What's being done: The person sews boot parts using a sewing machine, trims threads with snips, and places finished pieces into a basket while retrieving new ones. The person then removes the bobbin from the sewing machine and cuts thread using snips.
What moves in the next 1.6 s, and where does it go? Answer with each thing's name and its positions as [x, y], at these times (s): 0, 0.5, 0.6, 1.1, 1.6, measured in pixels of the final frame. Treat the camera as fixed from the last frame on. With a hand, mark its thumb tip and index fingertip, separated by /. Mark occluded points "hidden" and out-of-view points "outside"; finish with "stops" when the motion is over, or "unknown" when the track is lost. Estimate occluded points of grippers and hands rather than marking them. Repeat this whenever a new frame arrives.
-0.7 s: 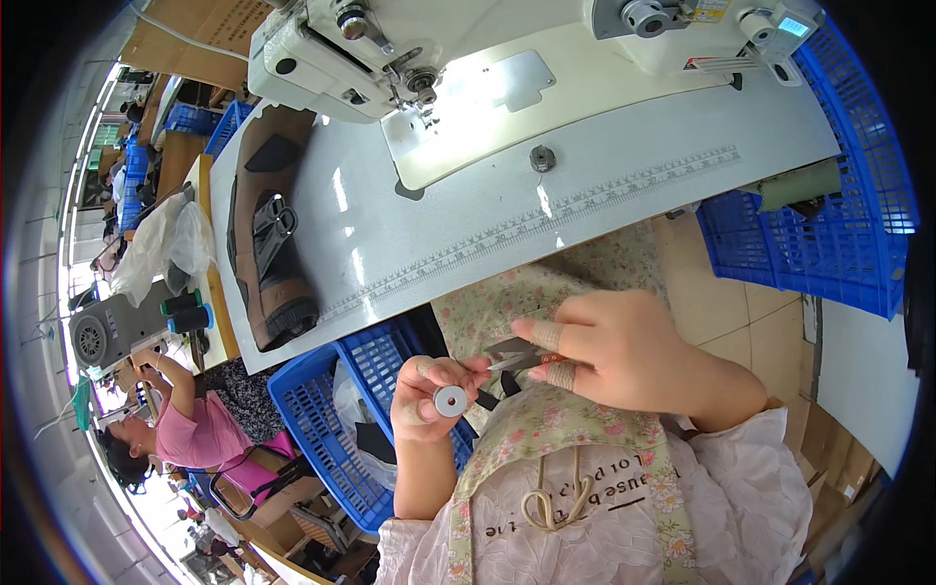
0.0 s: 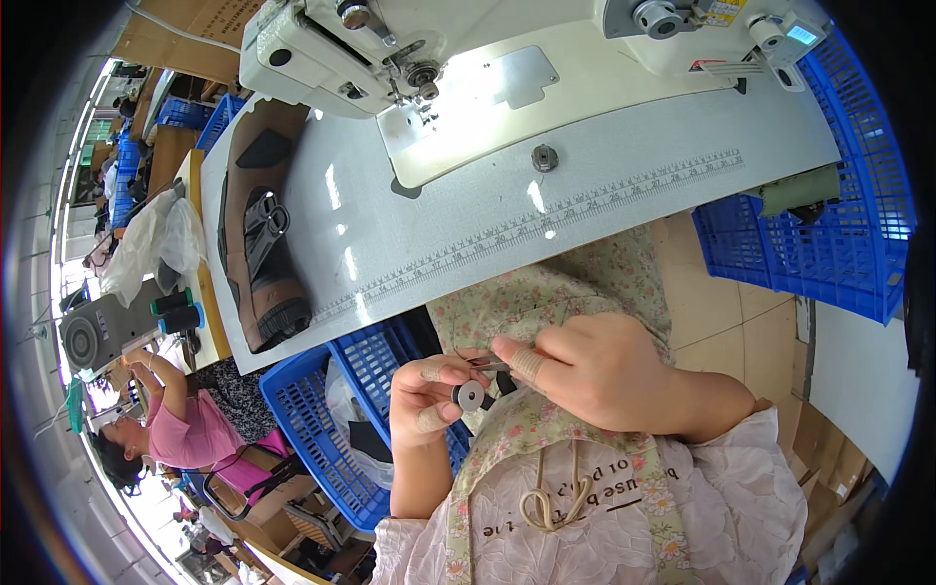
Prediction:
metal bobbin with black thread: [468, 395] [467, 394] [467, 393] [452, 381] [459, 330]
orange thread snips: [494, 363] [481, 364] [482, 364] [615, 139] [623, 146]
left hand: [456, 418]/[459, 379] [452, 414]/[459, 378] [452, 415]/[460, 377] [430, 399]/[441, 363] [446, 342]/[451, 316]
right hand: [544, 380]/[508, 347] [529, 378]/[498, 354] [529, 378]/[499, 355] [603, 165]/[606, 132] [493, 346]/[474, 318]

